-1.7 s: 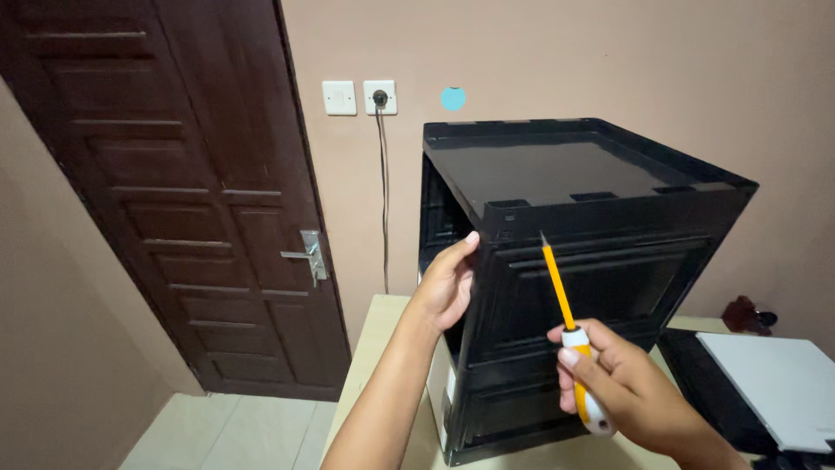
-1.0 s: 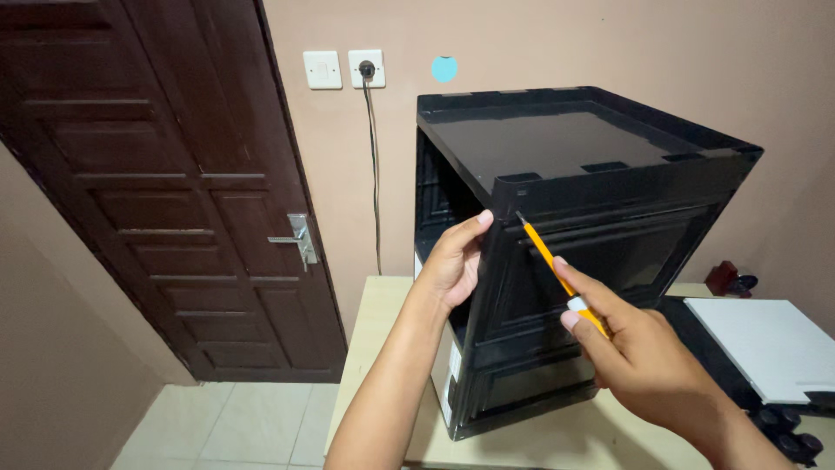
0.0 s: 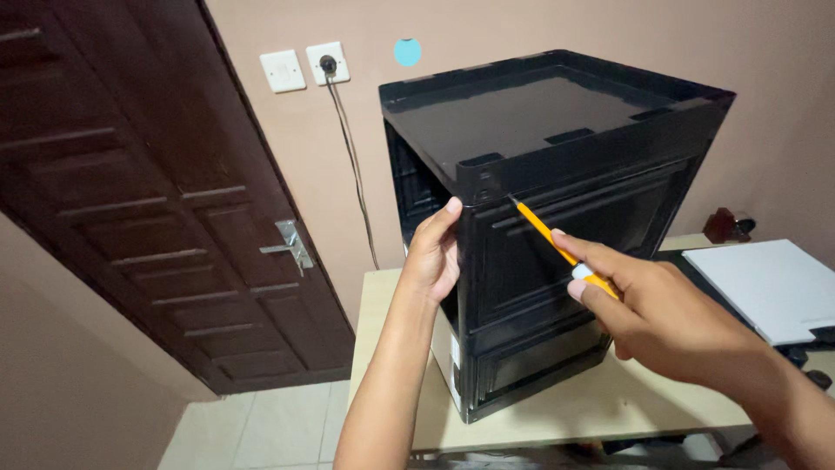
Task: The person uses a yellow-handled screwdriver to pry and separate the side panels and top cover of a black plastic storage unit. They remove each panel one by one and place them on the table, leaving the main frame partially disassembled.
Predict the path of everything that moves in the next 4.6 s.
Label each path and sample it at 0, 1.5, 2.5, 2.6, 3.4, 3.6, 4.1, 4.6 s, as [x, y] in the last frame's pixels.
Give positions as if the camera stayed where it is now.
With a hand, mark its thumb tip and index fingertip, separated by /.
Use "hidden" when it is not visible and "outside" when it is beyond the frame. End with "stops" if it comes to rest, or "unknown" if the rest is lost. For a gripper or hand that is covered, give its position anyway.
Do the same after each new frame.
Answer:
yellow-handled screwdriver: [581, 272] [592, 253] [576, 258] [580, 257] [597, 293] [653, 309] [702, 237] [671, 250]
left hand: [453, 203]/[477, 201] [450, 202]/[473, 199] [444, 203]/[469, 200] [444, 202]/[470, 200] [441, 203]/[466, 202] [436, 207]/[461, 204] [434, 220]/[447, 233] [408, 211]/[423, 224]
right hand: [566, 287]/[560, 237] [576, 270]/[557, 219] [560, 276]/[545, 221] [567, 276]/[548, 220] [598, 319]/[586, 270] [647, 328]/[634, 308] [679, 241]/[665, 216] [653, 259]/[651, 218]

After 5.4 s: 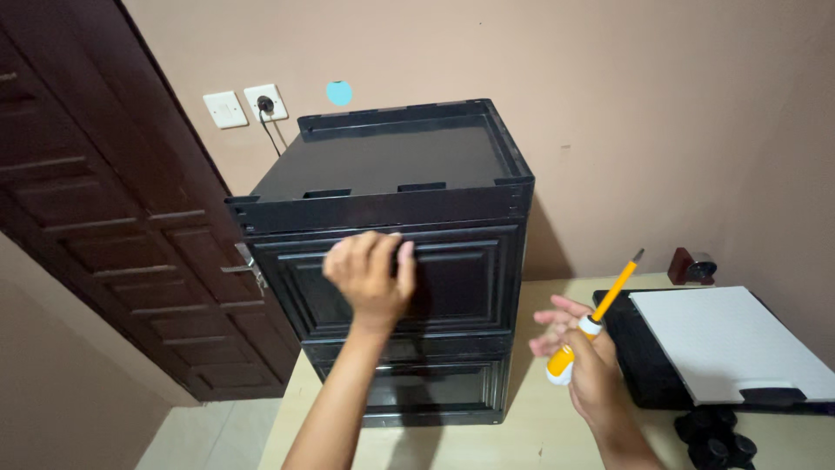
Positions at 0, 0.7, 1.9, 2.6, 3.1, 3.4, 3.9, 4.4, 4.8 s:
yellow-handled screwdriver: [590, 325] [589, 295] [592, 271] [566, 260] [572, 217] [568, 249] [566, 223] [645, 297] [626, 257]
left hand: [405, 242]/[391, 236] [495, 218]/[476, 169] [500, 213]/[483, 176] [472, 213]/[463, 175] [472, 218]/[464, 173] [469, 220]/[461, 175] [469, 219]/[458, 173] [466, 216]/[449, 175] [409, 211]/[356, 155]
right hand: [565, 331]/[556, 302] [606, 330]/[604, 285] [603, 290]/[603, 257] [579, 282]/[578, 247] [591, 225]/[594, 215] [580, 262]/[578, 238] [588, 230]/[587, 220] [671, 310]/[641, 291] [617, 283]/[613, 293]

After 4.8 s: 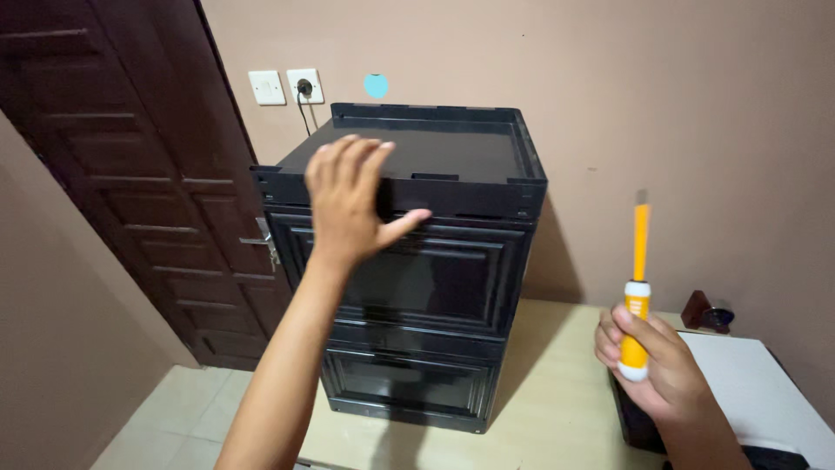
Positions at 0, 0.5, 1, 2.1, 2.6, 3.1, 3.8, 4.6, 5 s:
yellow-handled screwdriver: [638, 287] [569, 188] [555, 188] [557, 175] [560, 170] [570, 180] [597, 183] [554, 136] [585, 154]
black plastic storage unit: [404, 290] [394, 285] [392, 296] [363, 286] [364, 289] [368, 287] [383, 286] [401, 275] [434, 280]
black plastic top cover: [415, 154] [415, 154] [382, 154] [332, 147] [336, 148] [340, 147] [380, 147] [421, 156] [426, 154]
left hand: [426, 209]/[383, 147] [306, 202]/[216, 174] [291, 206]/[247, 181] [284, 202]/[237, 176] [283, 203]/[239, 178] [290, 202]/[235, 176] [287, 199]/[234, 171] [451, 246]/[354, 233] [385, 237]/[322, 209]
right hand: [625, 312]/[619, 322] [542, 195]/[538, 211] [529, 187]/[533, 204] [533, 179]/[548, 191] [534, 177]/[551, 184] [553, 175]/[555, 201] [574, 188]/[567, 190] [556, 119]/[538, 144] [590, 138]/[559, 162]

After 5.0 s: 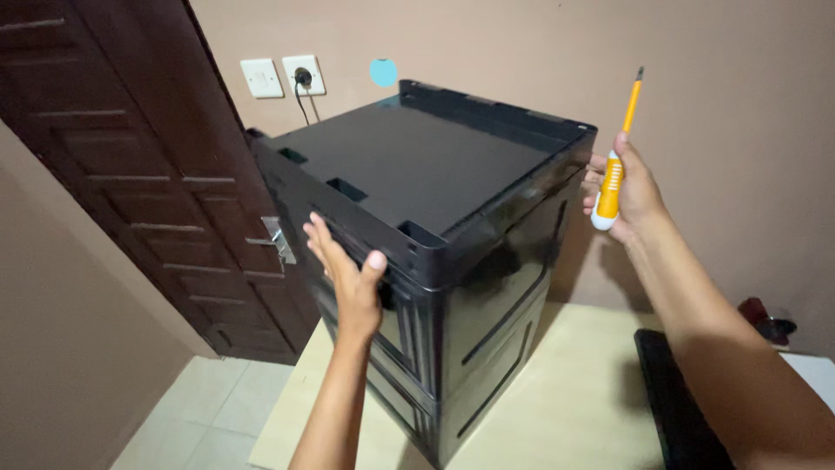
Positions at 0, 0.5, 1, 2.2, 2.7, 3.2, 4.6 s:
yellow-handled screwdriver: [617, 154] [616, 221] [604, 264] [573, 222] [578, 214] [576, 202] [600, 211]
black plastic storage unit: [437, 298] [440, 305] [427, 306] [428, 314] [426, 324] [426, 321] [426, 312]
black plastic top cover: [424, 163] [411, 169] [391, 168] [373, 177] [369, 175] [371, 176] [379, 175]
left hand: [378, 256]/[313, 219] [289, 228]/[305, 187] [238, 200]/[288, 176] [309, 261]/[218, 211] [302, 260]/[220, 211] [302, 257]/[220, 215] [306, 252]/[226, 206]
right hand: [625, 135]/[587, 162] [624, 209]/[586, 214] [558, 263]/[571, 241] [538, 219]/[551, 187] [544, 212]/[549, 189] [543, 204]/[548, 185] [561, 219]/[568, 193]

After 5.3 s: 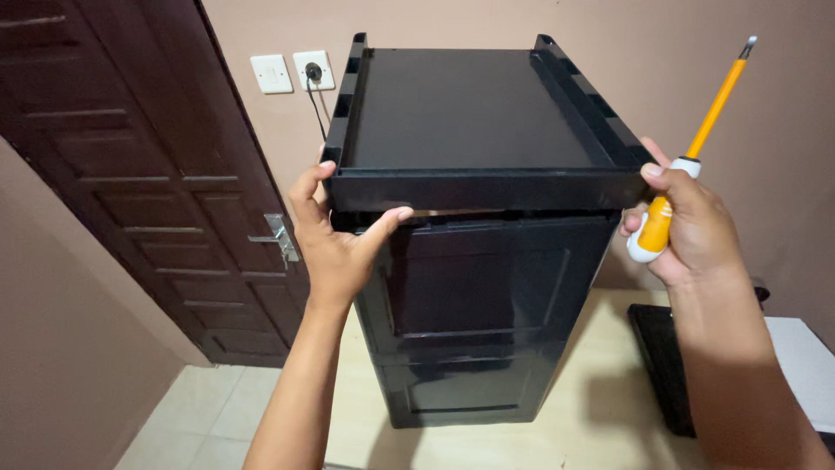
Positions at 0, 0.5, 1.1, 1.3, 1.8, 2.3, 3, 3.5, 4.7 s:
yellow-handled screwdriver: [686, 164] [753, 252] outside outside outside outside outside outside outside
black plastic top cover: [470, 115] [516, 115] [680, 233] [745, 284] outside outside outside outside outside
left hand: [403, 211]/[331, 167] [435, 270]/[364, 243] [541, 338]/[502, 280] [604, 361]/[593, 292] outside/[728, 398] outside/[753, 459] [794, 455]/[748, 426] [765, 427]/[740, 410] [672, 444]/[660, 428]
right hand: [654, 173]/[643, 142] [707, 259]/[696, 225] outside/[783, 437] outside outside outside outside outside outside

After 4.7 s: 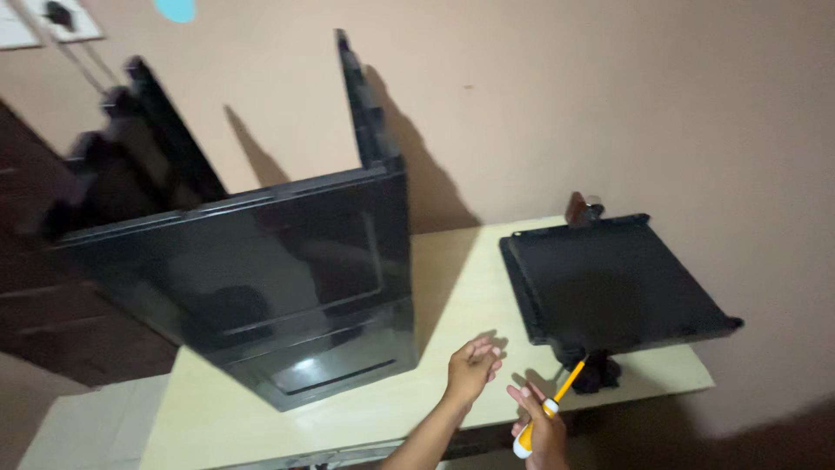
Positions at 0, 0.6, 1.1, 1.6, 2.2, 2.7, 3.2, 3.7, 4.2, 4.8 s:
yellow-handled screwdriver: [551, 407] [470, 352] [443, 314] [463, 337] [492, 361] [491, 353] [483, 351] [386, 393] stops
black plastic storage unit: [267, 268] [267, 268] [327, 272] [340, 266] [334, 274] [333, 274] [333, 274] [333, 274] [340, 285] [346, 278]
left hand: [495, 349]/[490, 337] [284, 374]/[245, 355] [255, 372]/[191, 341] [256, 365]/[204, 327] [303, 403]/[251, 381] [306, 419]/[254, 399] [228, 379]/[167, 357] [59, 279]/outside [98, 269]/[69, 244] [113, 249]/[85, 236]
right hand: [524, 389]/[525, 381] [450, 351]/[447, 327] [427, 321]/[437, 281] [447, 332]/[451, 311] [491, 367]/[496, 359] [491, 361]/[500, 353] [480, 357]/[497, 336] [371, 247]/[375, 186] [328, 242]/[349, 220] [330, 228]/[362, 218]

